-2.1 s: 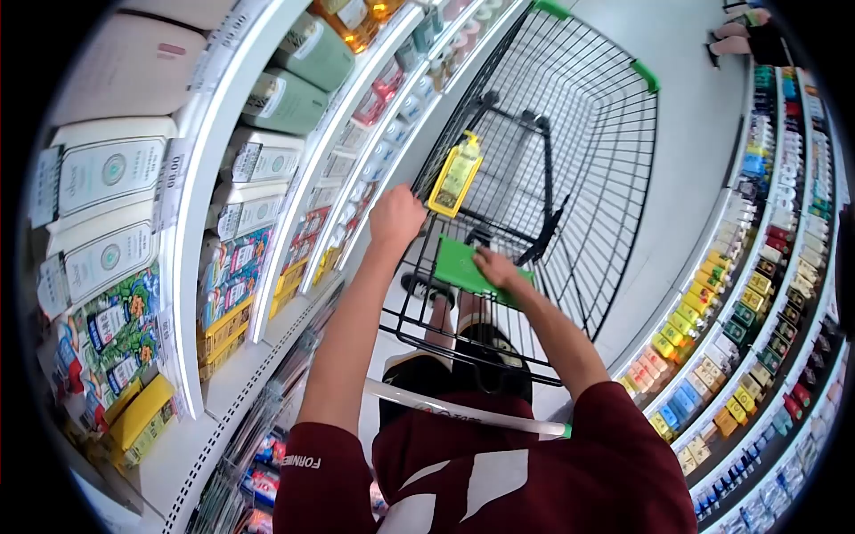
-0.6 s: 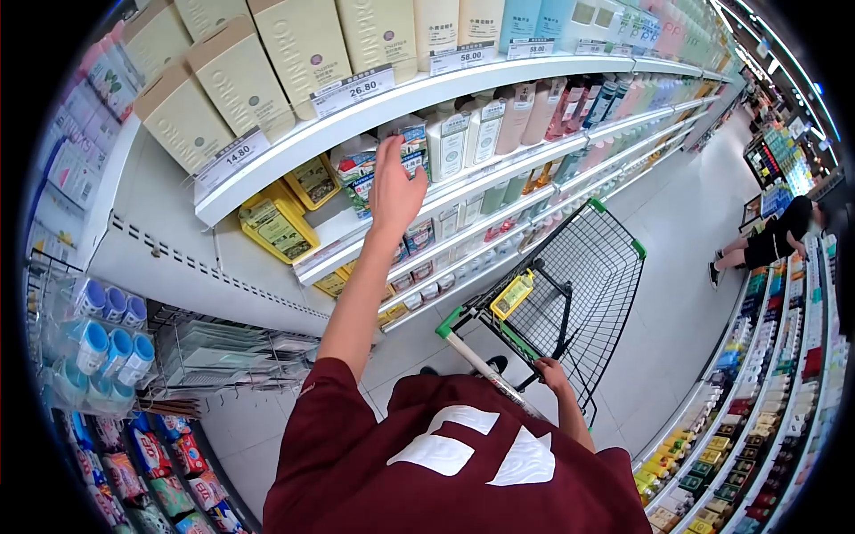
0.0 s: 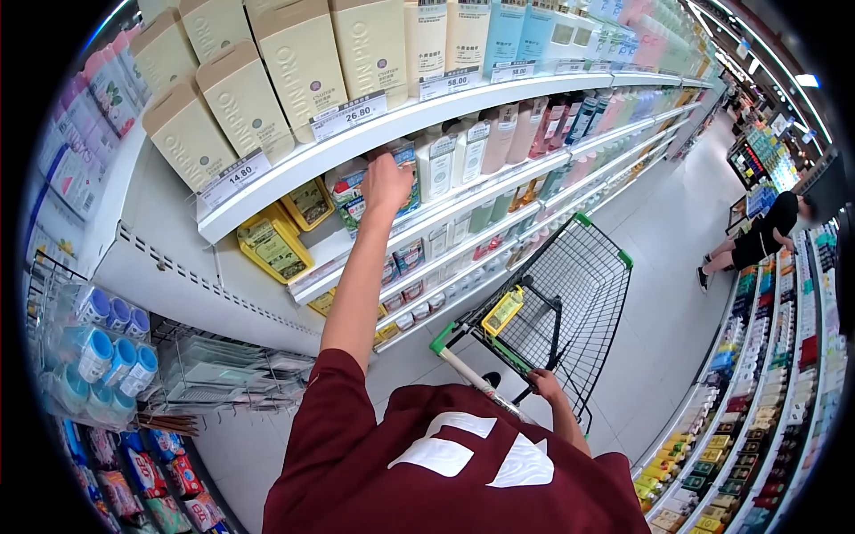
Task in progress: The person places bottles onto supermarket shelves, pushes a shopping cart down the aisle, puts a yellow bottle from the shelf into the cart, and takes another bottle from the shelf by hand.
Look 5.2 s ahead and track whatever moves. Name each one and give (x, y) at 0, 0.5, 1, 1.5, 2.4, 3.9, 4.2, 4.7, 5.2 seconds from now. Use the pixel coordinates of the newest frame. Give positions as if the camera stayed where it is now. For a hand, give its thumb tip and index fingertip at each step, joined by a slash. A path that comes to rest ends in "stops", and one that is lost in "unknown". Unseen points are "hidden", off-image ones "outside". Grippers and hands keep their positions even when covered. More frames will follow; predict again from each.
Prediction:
pump bottle with green and blue illustrated label: (406, 178) (407, 181) (411, 182) (432, 311) (462, 388) stops
left hand: (408, 164)/(394, 164) (406, 174)/(391, 166) (417, 192)/(395, 163) (434, 315)/(408, 273) (454, 356)/(454, 337) (447, 352)/(454, 343) stops
right hand: (528, 373)/(527, 374) (528, 374)/(526, 376) (528, 373)/(526, 376) (531, 368)/(537, 359) (485, 364)/(468, 349) (501, 345)/(472, 347) (490, 356)/(472, 345) stops

